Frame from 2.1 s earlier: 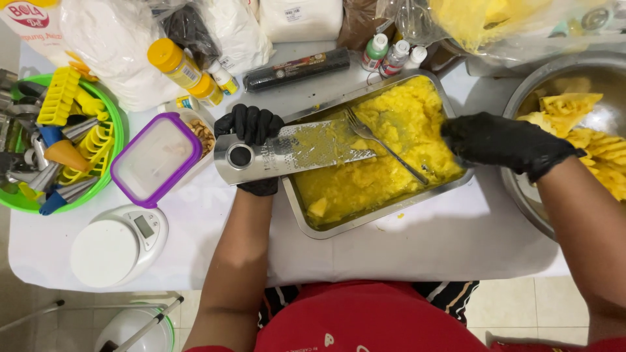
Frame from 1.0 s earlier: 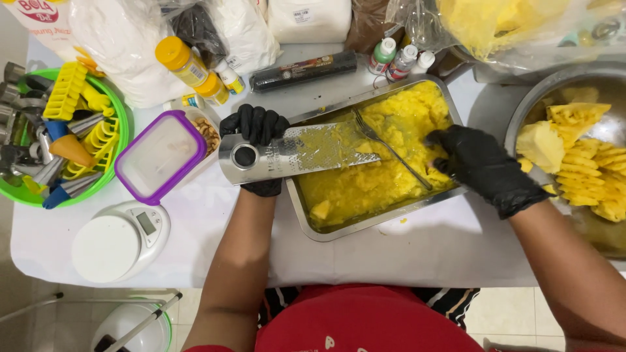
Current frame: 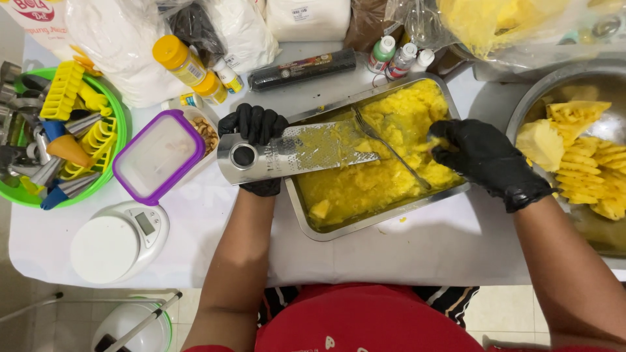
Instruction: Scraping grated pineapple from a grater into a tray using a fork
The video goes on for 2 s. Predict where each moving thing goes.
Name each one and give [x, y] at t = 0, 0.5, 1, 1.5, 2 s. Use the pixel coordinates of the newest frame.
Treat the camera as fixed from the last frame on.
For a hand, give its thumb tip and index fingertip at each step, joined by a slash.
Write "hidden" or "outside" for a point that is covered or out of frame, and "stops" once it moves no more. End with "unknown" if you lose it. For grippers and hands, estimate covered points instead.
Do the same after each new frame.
metal fork: [389, 148] [389, 148] [389, 148] [390, 146] [399, 138]
right hand: [433, 155]/[434, 126] [395, 142]/[398, 126] [393, 134]/[392, 125] [391, 165]/[392, 127] [399, 148]/[408, 127]

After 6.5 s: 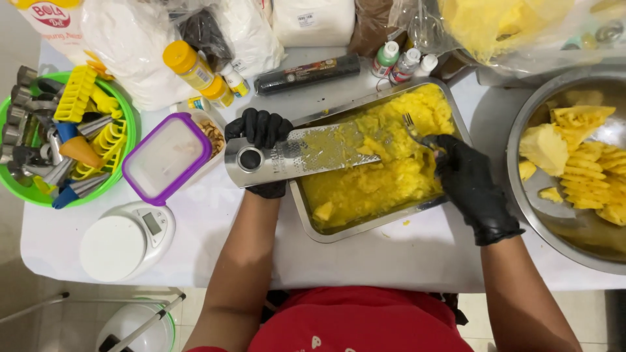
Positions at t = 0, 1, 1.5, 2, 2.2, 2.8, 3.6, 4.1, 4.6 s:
metal fork: [436, 150] [411, 156] [401, 165] [396, 168] [397, 161] [388, 170] [404, 169] [407, 164] [400, 169]
right hand: [431, 148]/[434, 136] [413, 164]/[401, 146] [394, 181]/[401, 165] [387, 184]/[395, 173] [398, 177]/[396, 162] [394, 188]/[388, 160] [399, 172]/[401, 142] [423, 174]/[410, 151] [419, 199]/[392, 152]

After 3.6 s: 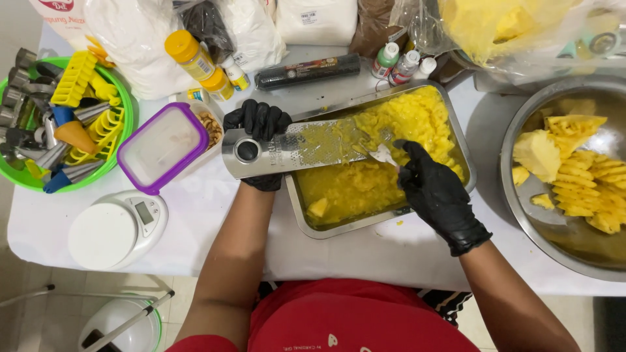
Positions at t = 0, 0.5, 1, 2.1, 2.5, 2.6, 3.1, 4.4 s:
metal fork: [400, 168] [403, 162] [396, 168] [390, 170] [406, 147] [398, 143] [386, 152] [401, 144]
right hand: [396, 171]/[399, 141] [419, 173]/[407, 150] [414, 198]/[389, 150] [399, 188]/[388, 167] [409, 165]/[403, 142] [402, 163]/[398, 142] [396, 174]/[382, 150] [416, 159]/[392, 136]

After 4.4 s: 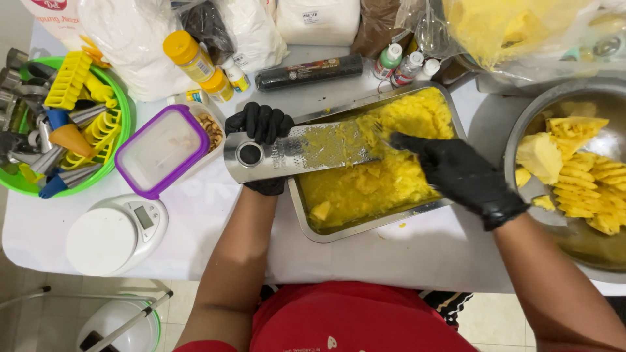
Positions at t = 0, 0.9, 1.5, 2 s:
left hand: [241, 150]/[249, 141] [241, 159]/[247, 161] [236, 127]/[244, 140] [234, 119]/[243, 139]
right hand: [422, 162]/[396, 137] [413, 179]/[396, 143] [416, 177]/[393, 149] [402, 174]/[386, 140]

